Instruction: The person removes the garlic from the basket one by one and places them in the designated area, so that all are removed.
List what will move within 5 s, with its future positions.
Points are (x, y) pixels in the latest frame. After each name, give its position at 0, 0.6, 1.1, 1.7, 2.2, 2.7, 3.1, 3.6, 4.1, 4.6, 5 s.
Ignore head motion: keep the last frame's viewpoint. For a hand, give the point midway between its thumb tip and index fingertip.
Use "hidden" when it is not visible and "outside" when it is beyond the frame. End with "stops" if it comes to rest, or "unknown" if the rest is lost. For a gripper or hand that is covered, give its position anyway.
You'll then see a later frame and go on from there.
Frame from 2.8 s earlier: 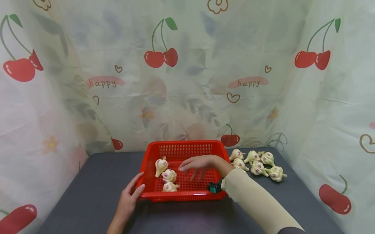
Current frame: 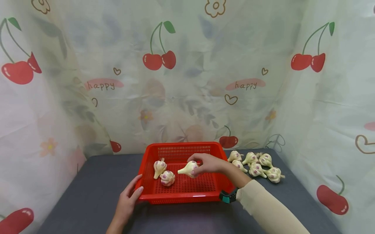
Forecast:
white garlic bulb with purple streaks: (190, 169) (205, 161) (222, 156) (243, 157) (257, 168) (263, 179) (262, 185) stops
right hand: (189, 167) (203, 159) (218, 153) (238, 155) (253, 164) (257, 175) (256, 180) (255, 179) (258, 171) (243, 153) (229, 144)

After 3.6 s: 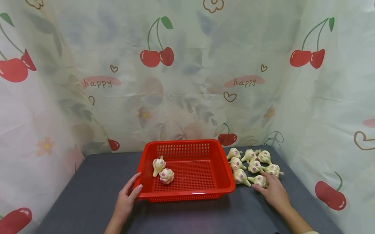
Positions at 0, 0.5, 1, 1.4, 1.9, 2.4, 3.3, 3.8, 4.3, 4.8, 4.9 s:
white garlic bulb with purple streaks: (166, 176) (166, 176) (166, 176) (166, 176) (166, 176) (166, 176) (166, 176) (170, 179) (184, 180) (194, 175) (196, 174)
right hand: (254, 176) (257, 168) (242, 151) (228, 141) (208, 135) (187, 144) (165, 167) (166, 174) (179, 177) (190, 173) (192, 171)

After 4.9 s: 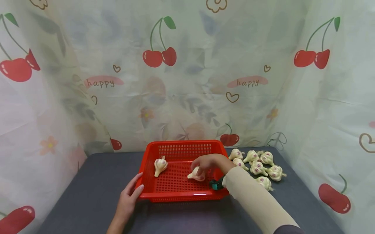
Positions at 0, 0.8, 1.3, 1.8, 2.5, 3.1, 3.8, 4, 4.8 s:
white garlic bulb with purple streaks: (198, 174) (208, 158) (217, 152) (231, 150) (255, 153) (276, 170) (284, 183) (283, 185) (280, 187)
right hand: (194, 172) (205, 152) (215, 147) (230, 144) (254, 147) (274, 165) (279, 178) (278, 179) (277, 175)

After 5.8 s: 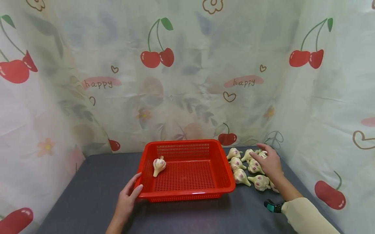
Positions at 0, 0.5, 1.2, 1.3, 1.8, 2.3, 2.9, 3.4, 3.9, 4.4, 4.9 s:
white garlic bulb with long stem: (159, 165) (159, 165) (159, 165) (159, 165) (159, 165) (159, 165) (157, 165) (157, 174) (159, 181) (171, 175) (185, 166)
right hand: (251, 147) (227, 139) (196, 138) (191, 140) (176, 147) (165, 154) (158, 163) (158, 170) (161, 176) (172, 170) (185, 163)

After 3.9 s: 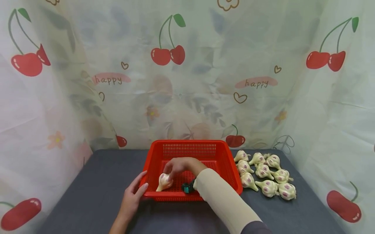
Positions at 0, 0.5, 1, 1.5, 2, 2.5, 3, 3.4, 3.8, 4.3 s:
white garlic bulb with long stem: (165, 181) (177, 175) (191, 167) (196, 166) (200, 162) (211, 156) (236, 149) (249, 159) (258, 184) (256, 195)
right hand: (167, 175) (178, 170) (191, 163) (194, 165) (200, 161) (210, 155) (234, 147) (246, 158) (254, 180) (252, 192)

